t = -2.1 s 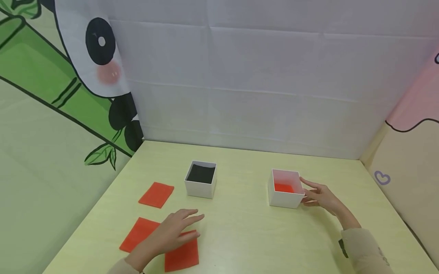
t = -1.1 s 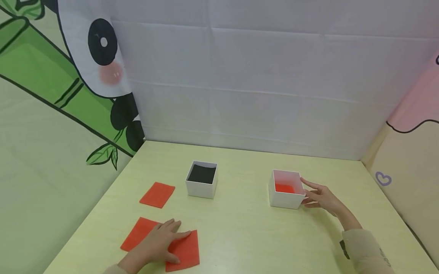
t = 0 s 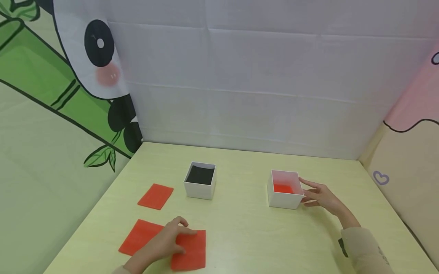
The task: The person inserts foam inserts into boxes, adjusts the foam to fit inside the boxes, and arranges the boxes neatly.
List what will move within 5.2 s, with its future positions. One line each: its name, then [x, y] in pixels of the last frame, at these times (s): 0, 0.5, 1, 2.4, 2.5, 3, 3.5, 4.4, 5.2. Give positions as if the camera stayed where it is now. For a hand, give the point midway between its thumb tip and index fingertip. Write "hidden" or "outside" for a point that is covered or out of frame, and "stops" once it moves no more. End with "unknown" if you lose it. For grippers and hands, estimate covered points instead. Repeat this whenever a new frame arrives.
red square foam sheet: [189, 250] [197, 244] [207, 234] [235, 204] [236, 202] [245, 194] [252, 182] [272, 176] [282, 180]
left hand: [187, 242] [191, 239] [201, 230] [225, 197] [227, 196] [234, 188] [238, 181] [256, 170] [264, 170]

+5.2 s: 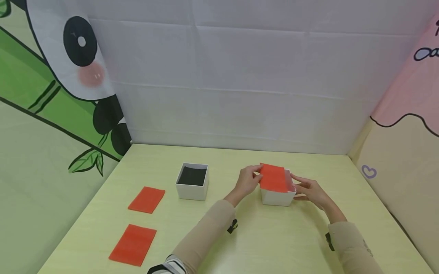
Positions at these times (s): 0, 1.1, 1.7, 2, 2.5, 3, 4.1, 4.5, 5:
left hand: [256, 169] [263, 173] [266, 176] [266, 178] [266, 180] [274, 178] [276, 179] [273, 179] [270, 186]

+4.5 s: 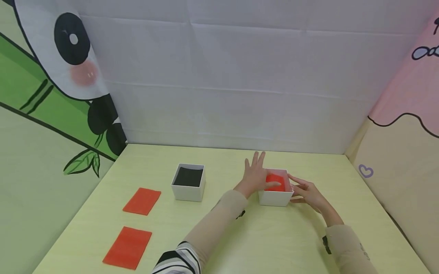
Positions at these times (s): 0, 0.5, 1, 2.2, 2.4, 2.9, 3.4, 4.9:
left hand: [269, 179] [266, 187] [266, 189] [264, 191] [260, 191] [248, 193] [240, 193] [197, 197]

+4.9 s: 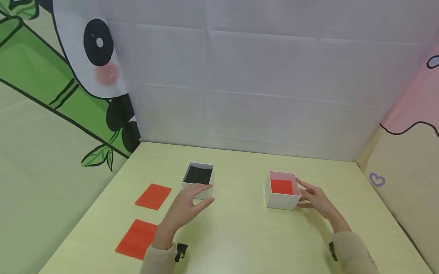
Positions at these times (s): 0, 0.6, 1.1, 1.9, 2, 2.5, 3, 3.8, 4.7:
red square foam sheet: [138, 239] [138, 239] [138, 239] [138, 239] [138, 239] [138, 239] [137, 240] [144, 238] [157, 239]
left hand: [207, 193] [182, 196] [163, 202] [142, 218] [142, 220] [136, 229] [133, 233] [140, 228] [153, 222]

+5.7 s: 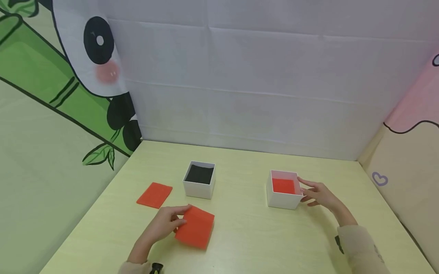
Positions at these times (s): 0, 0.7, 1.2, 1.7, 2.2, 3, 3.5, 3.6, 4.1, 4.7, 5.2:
red square foam sheet: [195, 227] [215, 218] [231, 206] [242, 193] [259, 186] [279, 178] [286, 180] stops
left hand: [185, 213] [203, 206] [217, 196] [228, 184] [242, 176] [263, 169] [269, 171] [269, 172] [272, 177] [273, 182] [271, 180]

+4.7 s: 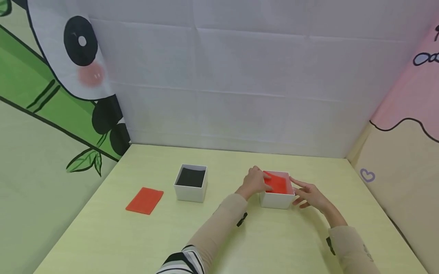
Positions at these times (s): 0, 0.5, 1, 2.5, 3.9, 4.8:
left hand: [265, 183] [263, 181] [262, 185] [265, 182] [251, 194] [235, 207]

